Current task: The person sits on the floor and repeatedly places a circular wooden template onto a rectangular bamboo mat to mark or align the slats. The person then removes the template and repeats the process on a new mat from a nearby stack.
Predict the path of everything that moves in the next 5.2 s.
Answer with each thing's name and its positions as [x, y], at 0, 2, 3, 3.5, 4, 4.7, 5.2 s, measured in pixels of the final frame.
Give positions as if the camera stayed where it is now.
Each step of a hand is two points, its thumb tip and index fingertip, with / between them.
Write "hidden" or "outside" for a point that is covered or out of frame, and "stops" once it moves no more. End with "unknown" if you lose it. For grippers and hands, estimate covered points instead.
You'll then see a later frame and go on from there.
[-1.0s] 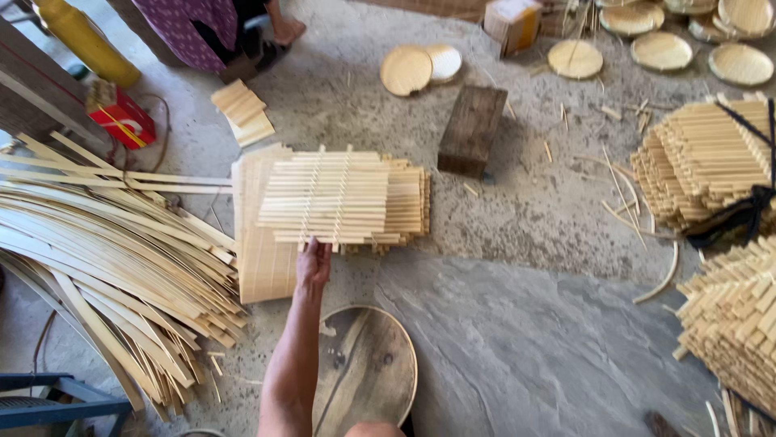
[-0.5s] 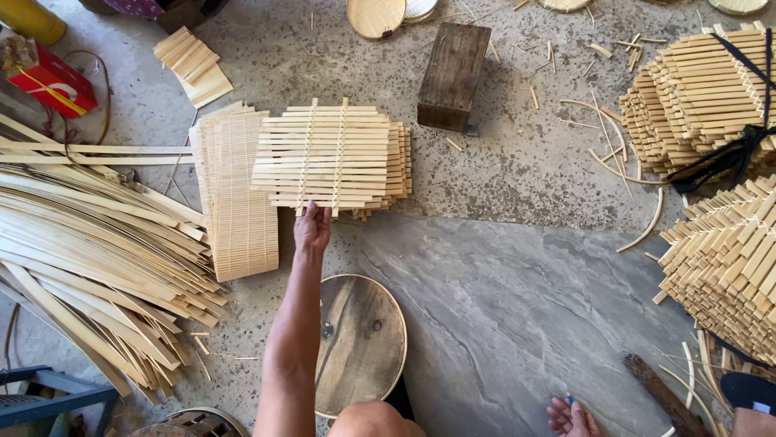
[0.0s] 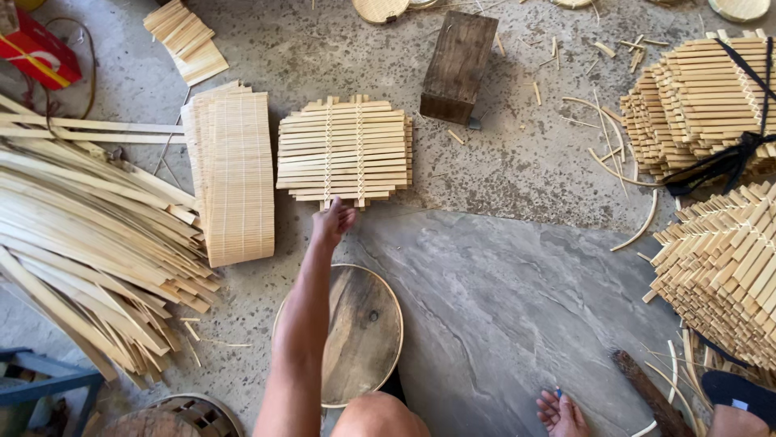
pale bamboo slat mat: [342, 151] [377, 154] stops
pale bamboo slat mat: [735, 249] outside [496, 312] stops
round wooden template: [342, 335] [342, 335] [342, 335] [342, 335] [358, 296] [506, 316] [503, 310]
small blue marker: [558, 393] outside [557, 349] [563, 354] stops
right hand: [563, 384]/[553, 377] outside [545, 354]/[556, 342] [568, 346]/[561, 345] [445, 317]/[440, 318] [564, 357]/[569, 354] [561, 356]/[564, 355]

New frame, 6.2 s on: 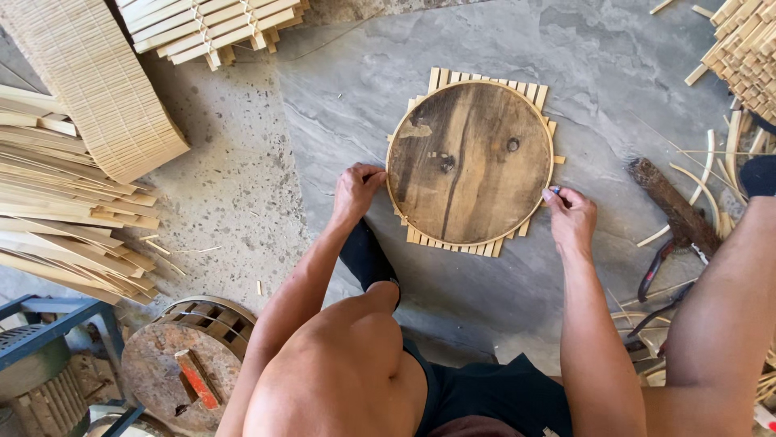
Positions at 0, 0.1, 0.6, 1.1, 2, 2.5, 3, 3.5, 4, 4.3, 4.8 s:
small blue marker: [554, 189] [556, 189] [557, 192] [555, 184] [559, 191] [518, 242] [510, 234] stops
left hand: [384, 174]/[380, 169] [384, 174]/[381, 169] [385, 176]/[381, 172] [384, 170]/[380, 166] [386, 177]/[382, 174] [478, 197]/[488, 149] [480, 205]/[493, 151] stops
right hand: [546, 191]/[550, 191] [546, 192]/[549, 192] [546, 192]/[550, 190] [549, 188]/[551, 185] [555, 195]/[556, 194] [513, 245]/[521, 240] [506, 239]/[515, 234] [506, 238]/[515, 232] [510, 244]/[519, 236] [510, 242]/[519, 234] [509, 236]/[516, 229]

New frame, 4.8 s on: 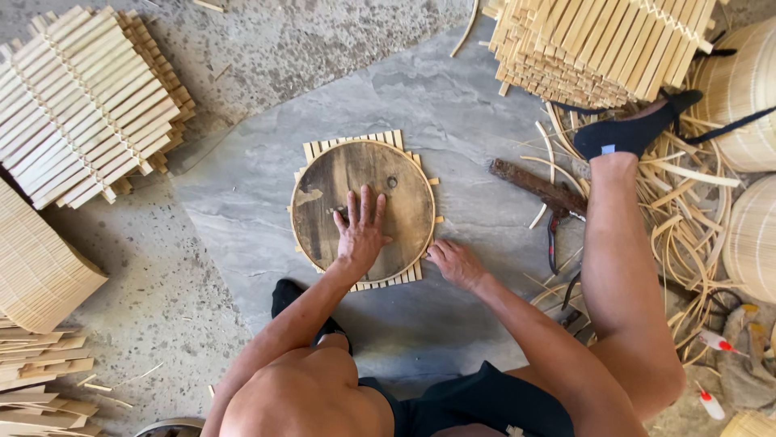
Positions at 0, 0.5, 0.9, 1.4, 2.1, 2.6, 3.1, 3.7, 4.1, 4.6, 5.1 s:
pale bamboo slat mat: [364, 210] [353, 209] [353, 209] [357, 190] [368, 208] [375, 203] [374, 203] [374, 202] stops
small blue marker: [428, 255] [453, 227] [473, 204] [400, 204] [385, 211] [384, 208] [378, 209] [376, 209] [377, 207] [381, 211] [483, 181]
left hand: [391, 242]/[381, 195] [391, 237]/[377, 193] [289, 240]/[288, 238] [330, 272]/[322, 266] [296, 175]/[296, 173] [300, 177]/[301, 177] [299, 173]/[300, 166] [333, 281]/[322, 282] [332, 278]/[324, 279] [356, 250]/[345, 253] [397, 230]/[388, 179]
right hand: [428, 259]/[431, 251] [452, 242]/[451, 237] [466, 206]/[467, 206] [399, 207]/[400, 202] [379, 215]/[382, 217] [378, 214]/[382, 217] [369, 214]/[378, 216] [368, 213]/[376, 213] [370, 212]/[377, 214] [376, 213]/[379, 212] [488, 173]/[485, 173]

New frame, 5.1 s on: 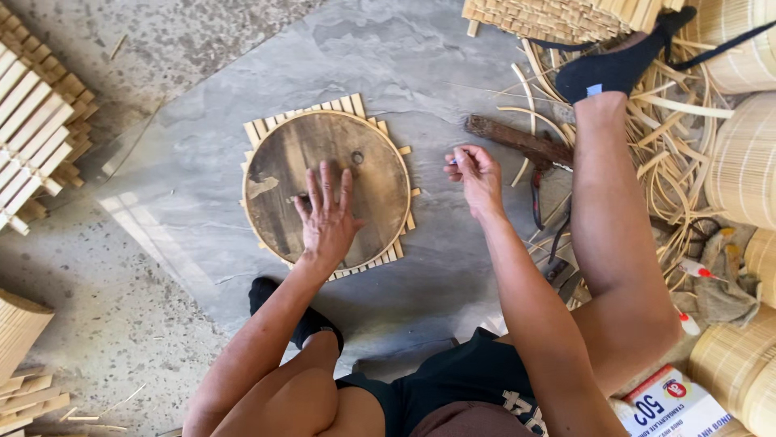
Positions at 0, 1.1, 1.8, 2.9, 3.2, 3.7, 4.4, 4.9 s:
small blue marker: [452, 161] hidden hidden [424, 152] [431, 163] [437, 201] [358, 290] [286, 250]
left hand: [365, 225]/[347, 172] [369, 218]/[358, 188] [364, 213]/[350, 173] [387, 227]/[368, 170] [388, 228]/[370, 171] [387, 230]/[366, 173] [374, 204]/[367, 167] [367, 208]/[361, 167]
right hand: [457, 152]/[453, 151] [241, 197]/[241, 193] [267, 149]/[267, 146] [423, 153]/[425, 150] [433, 164]/[435, 160] [440, 204]/[442, 199] [361, 287]/[353, 280] [290, 262]/[281, 253]

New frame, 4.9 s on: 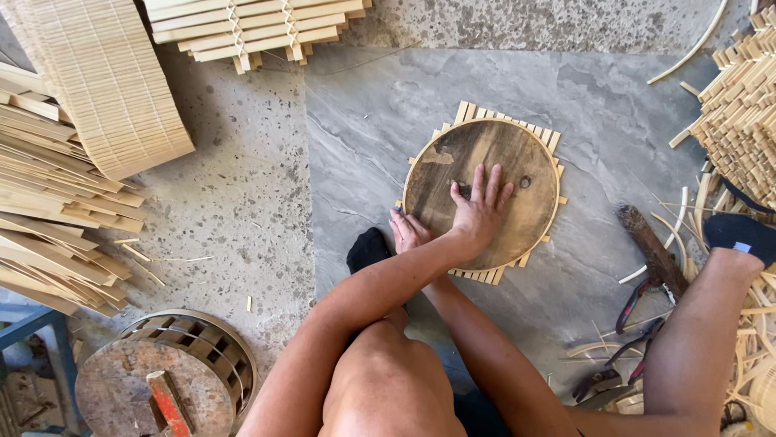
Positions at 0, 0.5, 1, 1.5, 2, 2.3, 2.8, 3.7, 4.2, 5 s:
pale bamboo slat mat: [484, 193] [484, 193] [484, 193] [484, 193] [484, 193] [484, 193] [484, 193] [484, 193] [479, 205] outside
round wooden template: [481, 194] [481, 194] [481, 194] [481, 194] [481, 194] [481, 194] [457, 196] [278, 195] [234, 177] [234, 177]
small blue marker: [398, 211] [415, 235] [431, 257] [446, 279] [498, 274] [523, 261] [582, 236] [560, 229] [549, 218] [535, 244]
left hand: [488, 220]/[508, 184] [485, 217]/[508, 188] [475, 247]/[508, 193] [472, 220]/[507, 189] [472, 249]/[506, 193] [474, 252]/[508, 193] [476, 243]/[502, 189] [249, 173]/[239, 164] [417, 178]/[412, 181] [237, 23]/[241, 32]
right hand: [393, 223]/[393, 211] [415, 282]/[415, 277] [402, 267]/[404, 263] [444, 296]/[442, 281] [503, 287]/[495, 275] [526, 270]/[520, 262] [588, 238]/[586, 235] [568, 231]/[561, 230] [557, 220]/[548, 216] [541, 245]/[533, 241]

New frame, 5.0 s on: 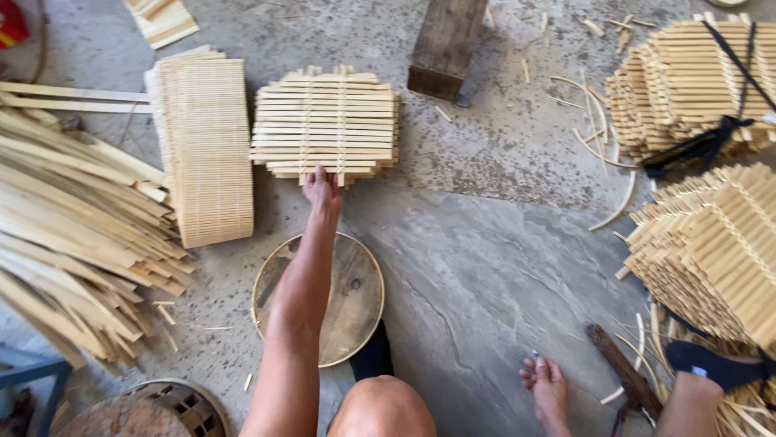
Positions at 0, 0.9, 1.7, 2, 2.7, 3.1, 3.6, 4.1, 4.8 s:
golden bamboo slat mat: [734, 249] [734, 249] [618, 244] [429, 290] [468, 253] [478, 293] [458, 275] [466, 278] [466, 278]
round wooden template: [320, 300] [320, 300] [320, 300] [320, 300] [320, 300] [320, 300] [320, 300] [320, 300] [321, 260]
small blue marker: [536, 354] [563, 375] [574, 389] [552, 358] [543, 292] [534, 298] [525, 304] [526, 312] [513, 313]
left hand: [320, 158]/[320, 163] [745, 225]/[723, 219] [561, 268]/[559, 269] [378, 312]/[376, 316] [420, 248]/[417, 249] [428, 261]/[430, 259] [404, 254]/[401, 251] [377, 276]/[376, 262] [260, 309]/[263, 310]
right hand: [542, 355]/[535, 352] [568, 379]/[562, 372] [583, 390]/[573, 383] [558, 364]/[548, 359] [544, 297]/[538, 294] [574, 309]/[570, 304] [530, 307]/[525, 307] [537, 314]/[531, 313] [517, 318]/[514, 312]

